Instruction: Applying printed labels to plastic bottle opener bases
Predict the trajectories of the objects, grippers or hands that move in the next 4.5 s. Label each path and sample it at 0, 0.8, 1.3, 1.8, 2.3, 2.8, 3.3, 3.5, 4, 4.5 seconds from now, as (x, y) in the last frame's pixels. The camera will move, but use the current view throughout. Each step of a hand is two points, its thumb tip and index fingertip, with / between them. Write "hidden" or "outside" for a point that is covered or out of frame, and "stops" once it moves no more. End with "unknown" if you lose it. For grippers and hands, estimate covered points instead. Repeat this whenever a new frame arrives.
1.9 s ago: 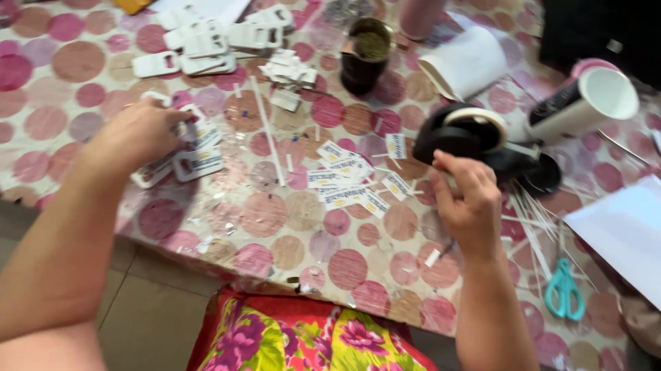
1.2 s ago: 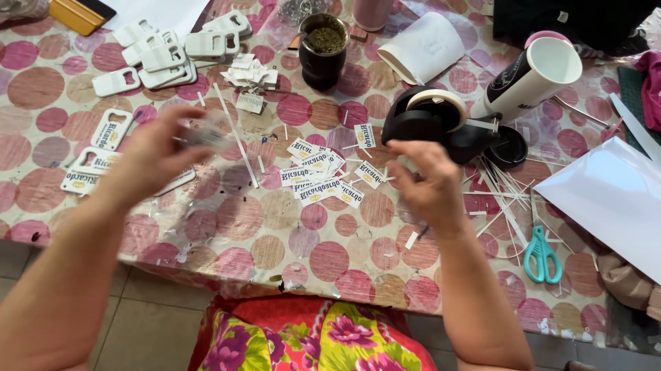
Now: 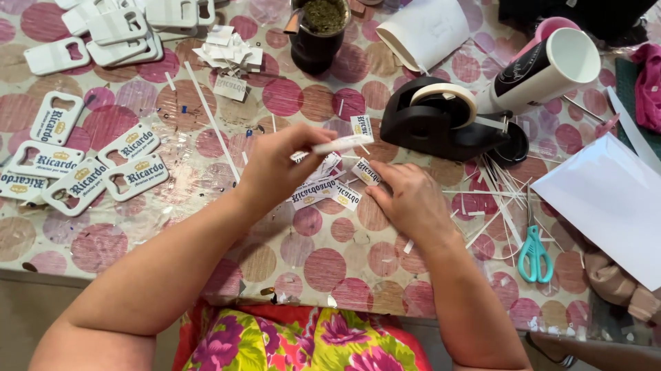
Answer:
white plastic bottle opener: (342, 144) (356, 157) (365, 169) stops
printed Ricardo paper label: (367, 172) (371, 166) (361, 170) (355, 167) stops
left hand: (327, 151)/(328, 144) (341, 161)/(349, 153) (355, 185)/(363, 163) (350, 175)/(358, 159) (352, 175)/(359, 158) (351, 176)/(358, 159) (351, 175)/(359, 158) (344, 164)/(356, 157) stops
right hand: (371, 189)/(373, 167) (379, 167)/(385, 157) (371, 168)/(379, 165) (387, 160)/(394, 150) (364, 177)/(385, 148) stops

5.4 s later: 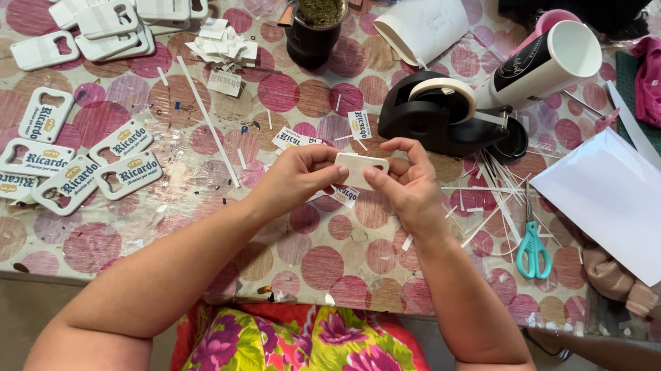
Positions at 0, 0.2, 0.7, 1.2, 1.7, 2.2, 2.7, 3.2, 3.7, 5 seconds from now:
white plastic bottle opener: (362, 170) (361, 171) (367, 173) (401, 164) (435, 154) (470, 145) (383, 140) (385, 139) (383, 142) (377, 167)
printed Ricardo paper label: (354, 170) (354, 171) (361, 172) (394, 162) (428, 152) (464, 141) (373, 144) (377, 143) (375, 144) hidden
small piece of tape: hidden hidden hidden hidden (501, 126) (555, 129) (393, 146) (390, 143) (387, 148) hidden
left hand: (343, 171)/(351, 162) (339, 164)/(349, 164) (361, 183)/(362, 182) (441, 131)/(440, 126) (466, 146)/(459, 146) (473, 147)/(459, 147) (382, 156)/(380, 157) (380, 157)/(385, 156) (378, 156)/(379, 156) (376, 175)/(381, 172)
right hand: (367, 170)/(382, 145) (362, 173)/(381, 145) (382, 177)/(399, 144) (492, 110)/(492, 115) (523, 131)/(523, 133) (562, 140)/(556, 133) (398, 152)/(399, 149) (389, 150)/(389, 150) (382, 161)/(400, 176) (383, 172)/(386, 167)

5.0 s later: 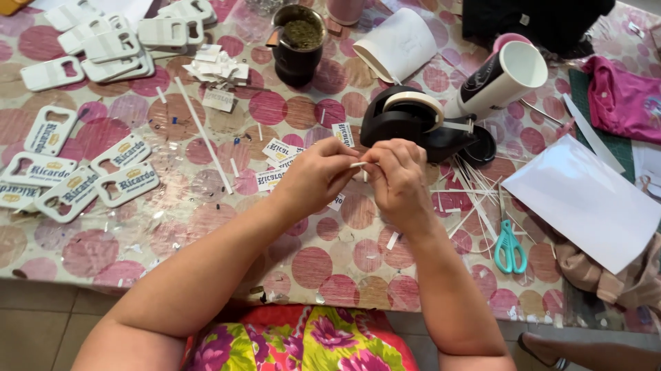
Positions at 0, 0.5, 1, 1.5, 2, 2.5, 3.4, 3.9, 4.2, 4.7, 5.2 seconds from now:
white plastic bottle opener: (358, 165) (155, 35) (88, 24) (175, 54) stops
white plastic bottle opener: (121, 156) (121, 156) (121, 156) (120, 156) (258, 178) (356, 167) (319, 139) (349, 168) (349, 173) stops
printed Ricardo paper label: hidden (150, 36) (161, 44) (170, 51) stops
printed Ricardo paper label: (336, 201) (336, 201) (336, 201) (336, 201) (336, 201) (336, 201) (339, 193) (343, 170) (343, 175) stops
left hand: (357, 169)/(360, 166) (156, 44)/(161, 53) (95, 20)/(59, 13) (125, 171)/(111, 151) (232, 178)/(252, 165) (336, 156)/(352, 153) (311, 147)/(313, 122) (333, 189)/(348, 152) (338, 184)/(351, 159) (337, 178)/(349, 158) (336, 175)/(348, 154)
right hand: (362, 163)/(364, 160) (373, 170)/(375, 150) (369, 173)/(370, 154) (366, 173)/(367, 158) (357, 176)/(351, 162) (368, 168)/(369, 157) (350, 202)/(351, 198) (360, 171)/(365, 161) (358, 173)/(357, 166) (362, 169)/(362, 162) (353, 180)/(371, 154)

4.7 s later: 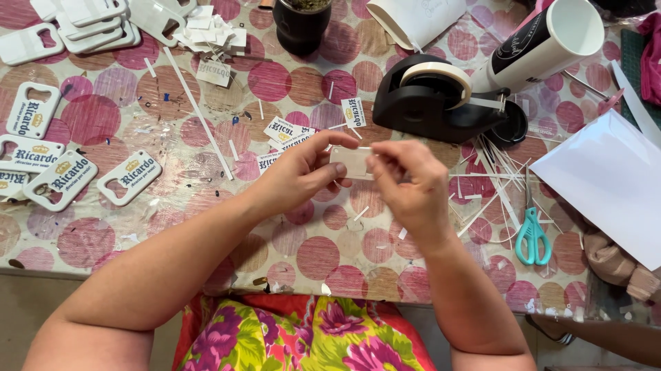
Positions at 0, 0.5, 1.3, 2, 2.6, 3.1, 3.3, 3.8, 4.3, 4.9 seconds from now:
right hand: (370, 158)/(371, 150) (361, 170)/(382, 140) (360, 170)/(383, 142) (364, 170)/(386, 142) (364, 170)/(387, 142) (363, 170)/(387, 143) (364, 170)/(387, 142) (365, 174)/(386, 137) (365, 171)/(385, 139) (364, 167)/(384, 137)

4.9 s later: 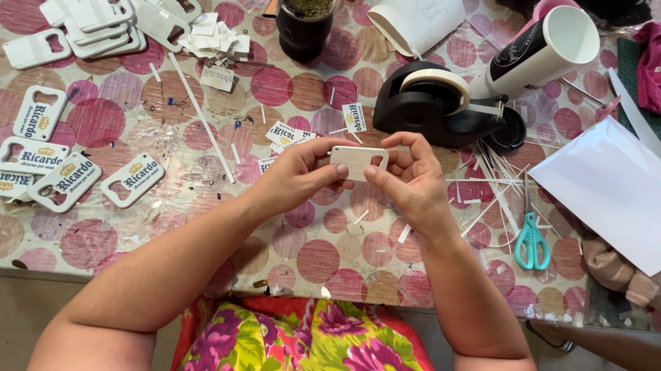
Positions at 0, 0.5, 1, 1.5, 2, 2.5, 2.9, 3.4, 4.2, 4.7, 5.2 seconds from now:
white plastic bottle opener: (359, 164) (361, 165) (362, 165) (360, 165) (387, 169) (410, 147) (424, 133) (426, 146) (422, 143) (406, 144) (382, 145)
printed Ricardo paper label: (352, 164) (354, 165) (355, 165) (353, 164) (380, 170) hidden hidden hidden hidden hidden (372, 146)
small piece of tape: hidden hidden hidden hidden hidden hidden (490, 104) (483, 106) hidden hidden (452, 149)
roll of tape: (435, 91) (435, 91) (435, 91) (435, 91) (435, 91) (450, 96) (463, 101) (438, 93) stops
left hand: (342, 167)/(356, 145) (345, 169)/(358, 149) (349, 165)/(362, 158) (349, 164)/(358, 162) (382, 178)/(385, 174) (409, 138)/(400, 139) (421, 131)/(413, 131) (427, 127)/(423, 130) (423, 131)/(425, 126) (442, 142)/(452, 130) (380, 148)/(371, 157)
right hand: (364, 171)/(385, 141) (363, 169)/(382, 143) (363, 169)/(380, 143) (369, 165)/(383, 139) (397, 175)/(414, 138) (478, 101)/(477, 105) (513, 99)/(506, 106) (508, 116)/(504, 122) (502, 104)/(498, 105) (521, 124)/(520, 128) (444, 144)/(466, 110)

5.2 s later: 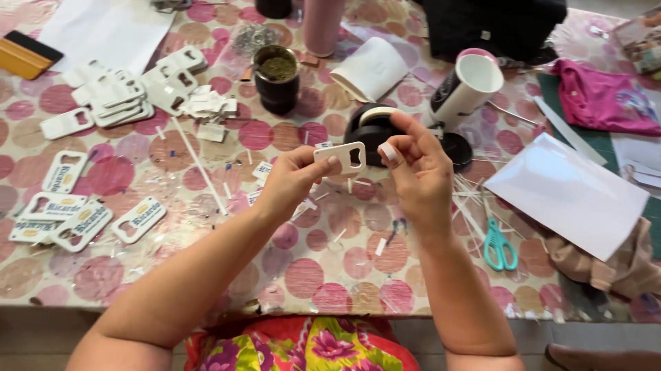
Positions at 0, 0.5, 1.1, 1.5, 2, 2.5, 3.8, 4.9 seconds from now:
white plastic bottle opener: (340, 159) (316, 158) (324, 160) (324, 160) (328, 163) (317, 159) (257, 120) (136, 88)
printed Ricardo paper label: (333, 160) (307, 160) (315, 163) (316, 163) (320, 166) (309, 161) (248, 120) (130, 88)
small piece of tape: (388, 151) (329, 167) (329, 160) (329, 159) (330, 162) (320, 159) hidden hidden
left hand: (338, 160)/(333, 169) (314, 162)/(313, 173) (318, 166)/(319, 159) (319, 167)/(319, 159) (322, 170)/(323, 161) (313, 163)/(312, 177) (245, 128)/(250, 126) (149, 240)/(134, 198)
right hand: (381, 149)/(393, 122) (330, 172)/(329, 171) (329, 167)/(329, 169) (331, 166)/(330, 170) (332, 167)/(333, 176) (324, 174)/(328, 169) (333, 181)/(343, 147) (340, 178)/(344, 151)

